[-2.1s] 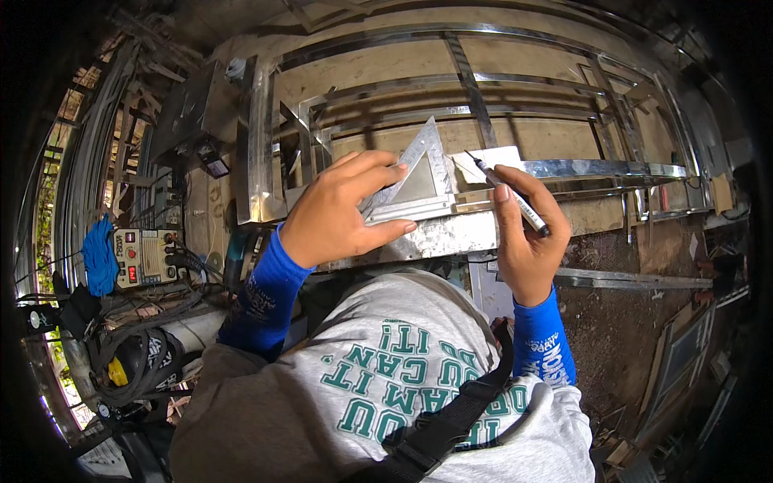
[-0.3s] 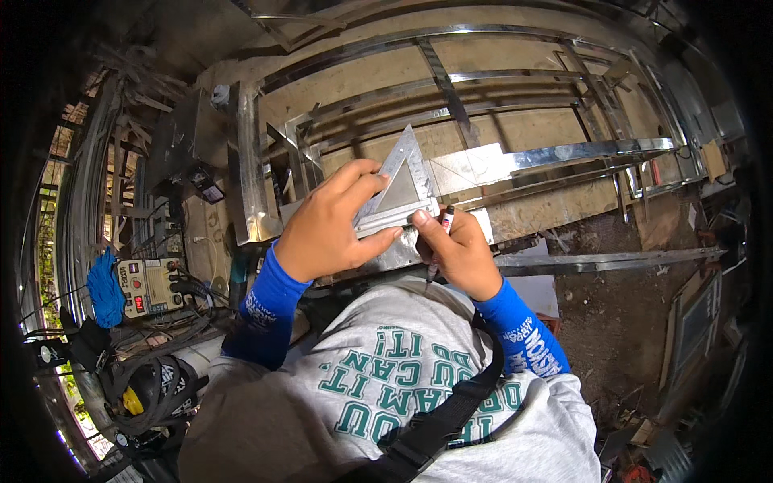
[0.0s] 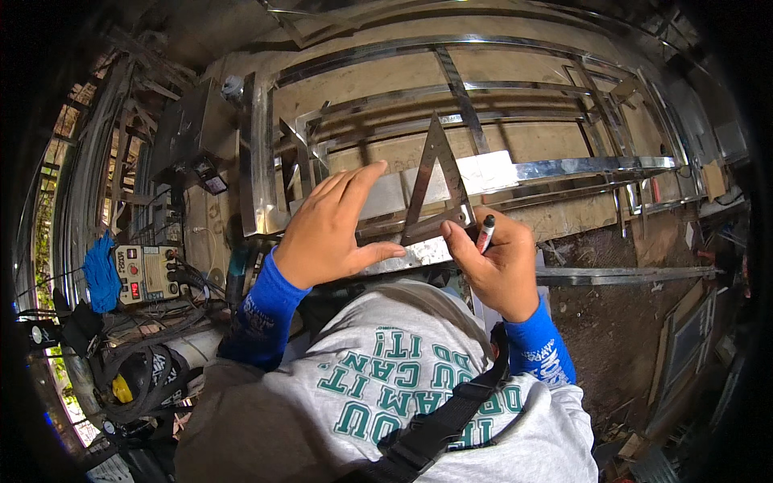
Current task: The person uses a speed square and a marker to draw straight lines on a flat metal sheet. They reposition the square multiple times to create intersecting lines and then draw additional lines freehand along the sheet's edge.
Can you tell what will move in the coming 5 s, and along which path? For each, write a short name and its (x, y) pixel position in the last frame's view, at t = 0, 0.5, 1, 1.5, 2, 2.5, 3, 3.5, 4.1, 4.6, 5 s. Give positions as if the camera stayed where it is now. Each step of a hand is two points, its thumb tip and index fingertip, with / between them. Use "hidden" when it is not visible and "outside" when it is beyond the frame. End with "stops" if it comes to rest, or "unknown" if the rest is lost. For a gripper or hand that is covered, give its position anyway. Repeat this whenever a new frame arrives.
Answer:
metal speed square: (436, 193) (396, 203) (389, 200) (388, 202) (387, 201) (391, 201) (394, 200) (394, 200) (394, 200) (393, 199) (384, 196)
white marker with black ends: (483, 239) (387, 265) (490, 256) (573, 246) (573, 212) (539, 195) (473, 168) (467, 170) (469, 177) (545, 231) (390, 236)
left hand: (397, 252)/(384, 163) (387, 271)/(352, 156) (379, 241)/(362, 171) (378, 239)/(360, 176) (376, 242)/(358, 176) (378, 242)/(361, 176) (381, 241)/(363, 177) (385, 240)/(364, 177) (385, 239)/(363, 176) (374, 238)/(363, 174) (376, 237)/(360, 172)
right hand: (444, 230)/(455, 242) (399, 260)/(390, 238) (432, 249)/(429, 227) (633, 221)/(570, 193) (633, 228)/(578, 182) (534, 193)/(527, 181) (450, 165)/(451, 169) (443, 168)/(443, 170) (447, 174)/(447, 175) (512, 212)/(522, 230) (409, 244)/(392, 209)

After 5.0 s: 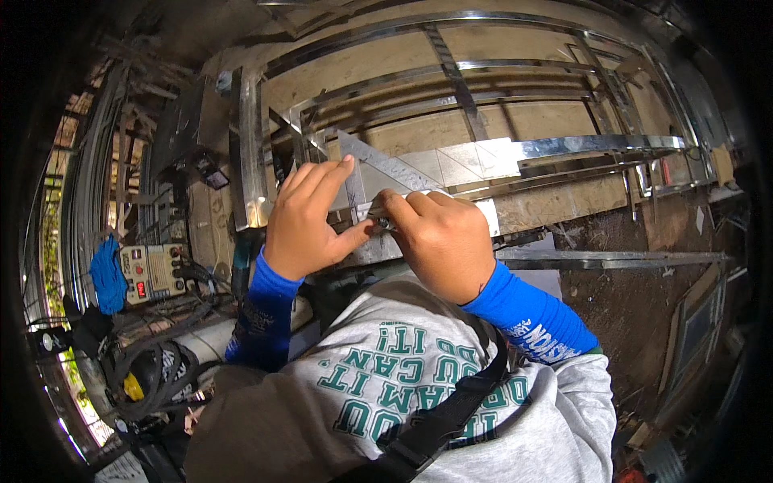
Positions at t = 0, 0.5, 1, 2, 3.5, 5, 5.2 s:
metal speed square: (376, 184) (450, 180) (378, 187) (375, 187) hidden (361, 195) (357, 192)
white marker with black ends: (384, 225) (472, 249) (421, 247) (460, 178) (456, 179) (365, 249) (357, 254)
left hand: (371, 226)/(350, 161) (384, 246)/(344, 147) (365, 230)/(359, 175) (363, 226)/(358, 179) unknown
right hand: (404, 232)/(384, 197) (453, 208)/(453, 221) (402, 209)/(400, 240) (447, 170)/(445, 163) (442, 171)/(440, 167) (378, 247)/(374, 238) (370, 255)/(363, 234)

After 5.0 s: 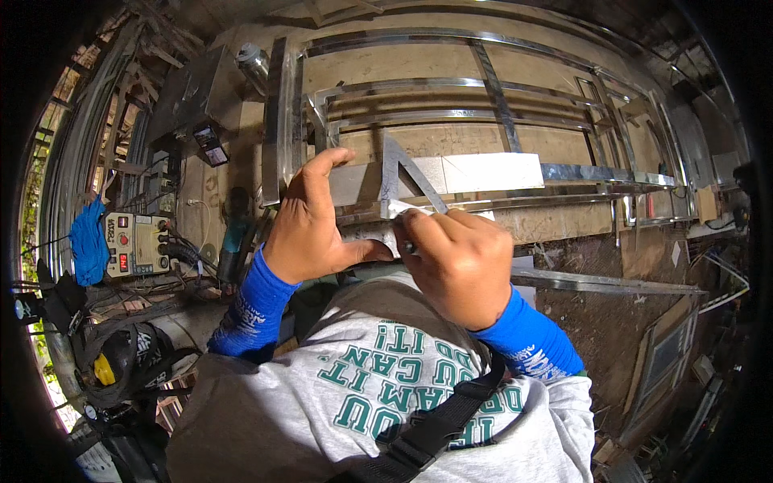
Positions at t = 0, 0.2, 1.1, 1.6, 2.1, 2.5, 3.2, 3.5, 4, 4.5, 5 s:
metal speed square: (407, 186) (400, 183) (394, 188) (386, 186) (381, 190) (381, 191) (388, 190) stops
white marker with black ends: (403, 239) (389, 244) (503, 223) (499, 220) (495, 222) (571, 208) (467, 147) (466, 146) (464, 150) (514, 186) (423, 241)
left hand: (391, 255)/(349, 149) (388, 258)/(373, 158) (384, 230)/(370, 183) (372, 225)/(361, 183) (367, 230)/(357, 185) (370, 231)/(358, 189) (379, 228)/(361, 188) (379, 229)/(362, 188) (381, 229)/(363, 188) (380, 228)/(362, 189) (372, 230)/(362, 185)
right hand: (415, 238)/(417, 229) (401, 247)/(399, 225) (469, 226)/(483, 180) (463, 217)/(478, 187) (460, 221)/(474, 187) (629, 161)/(550, 156) (449, 151)/(445, 151) (445, 151)/(443, 151) (443, 155)/(441, 156) (492, 188)/(492, 192) (426, 246)/(411, 204)

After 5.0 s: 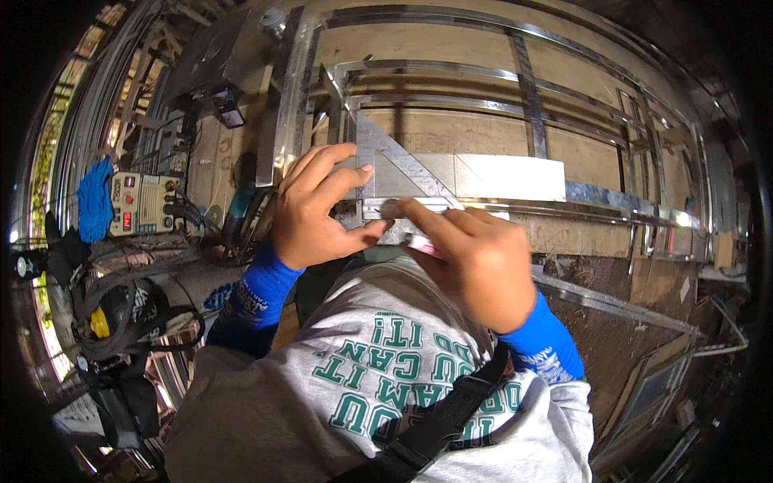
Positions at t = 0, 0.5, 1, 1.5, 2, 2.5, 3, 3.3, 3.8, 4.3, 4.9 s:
metal speed square: (394, 179) (459, 209) (462, 185) (378, 187) (384, 179) stops
white marker with black ends: (422, 244) (475, 236) (501, 243) (417, 247) (502, 255) (493, 190) (475, 188) (473, 187) (469, 187) (470, 187) (556, 235)
left hand: (372, 221)/(365, 174) (377, 217)/(365, 151) (383, 220)/(371, 147) (376, 241)/(376, 159) (374, 224)/(381, 163) (378, 222)/(377, 150) stops
right hand: (425, 249)/(413, 203) (456, 222)/(466, 211) (483, 210)/(478, 217) (400, 213)/(388, 227) (545, 220)/(476, 236) (480, 177)/(481, 159) (464, 175)/(456, 168) (459, 174)/(456, 166) (455, 175)/(452, 167) (453, 176)/(450, 170) (534, 211)/(523, 197)

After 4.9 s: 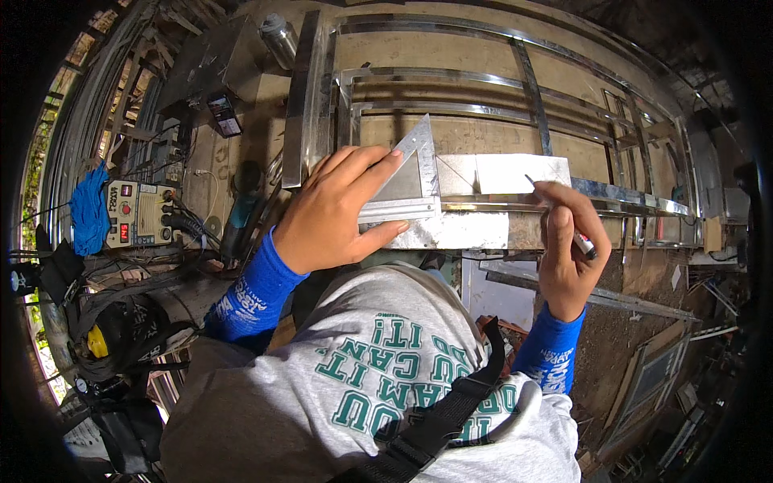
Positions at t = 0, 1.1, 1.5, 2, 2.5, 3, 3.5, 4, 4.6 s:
metal speed square: (407, 181) (379, 186) (380, 181) (384, 183) (380, 184) (384, 181) stops
white marker with black ends: (568, 223) (503, 165) (505, 158) (510, 158) (510, 161) (518, 162) (524, 139) (475, 155) (470, 157)
left hand: (394, 225)/(399, 155) (393, 219)/(378, 196) (380, 200)/(385, 193) (380, 203)/(382, 205) (376, 207)/(374, 209) (402, 187)/(401, 192) (404, 184)/(401, 187) (408, 181)/(403, 179) (407, 181)/(401, 178)
right hand: (548, 204)/(536, 192) (487, 180)/(485, 160) (489, 173)/(487, 155) (492, 192)/(495, 157) (493, 196)/(495, 159) (499, 193)/(498, 155) (503, 150)/(496, 114) (452, 161)/(460, 153) (448, 164)/(453, 154)

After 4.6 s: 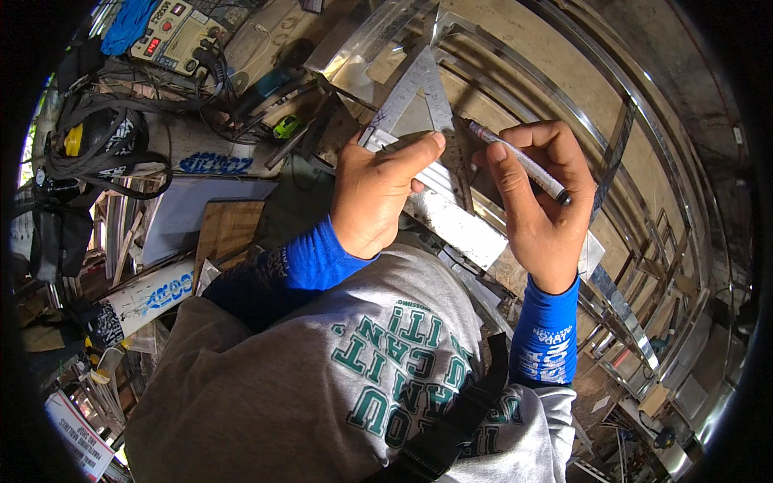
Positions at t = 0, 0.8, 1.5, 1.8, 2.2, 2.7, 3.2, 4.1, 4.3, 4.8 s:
metal speed square: (418, 121) (418, 122) (427, 133) (471, 154) stops
white marker with black ends: (517, 162) (526, 212) (553, 191) (561, 191) (557, 188) (558, 189) (572, 127) (454, 81) (471, 63) (580, 138)
left hand: (438, 140)/(434, 135) (437, 140)/(434, 136) (444, 164)/(441, 156) (483, 191)/(483, 187) (490, 197)/(485, 201) (490, 196)/(485, 198) (484, 193)/(480, 204) (488, 194)/(483, 202) (488, 195)/(485, 204) (482, 195)/(476, 210)
right hand: (490, 151)/(502, 147) (499, 196)/(512, 197) (529, 199)/(536, 177) (537, 194)/(543, 180) (522, 205)/(536, 177) (520, 206)/(535, 178) (554, 132)/(547, 111) (428, 88)/(440, 104) (446, 67)/(455, 82) (544, 121)/(545, 108)

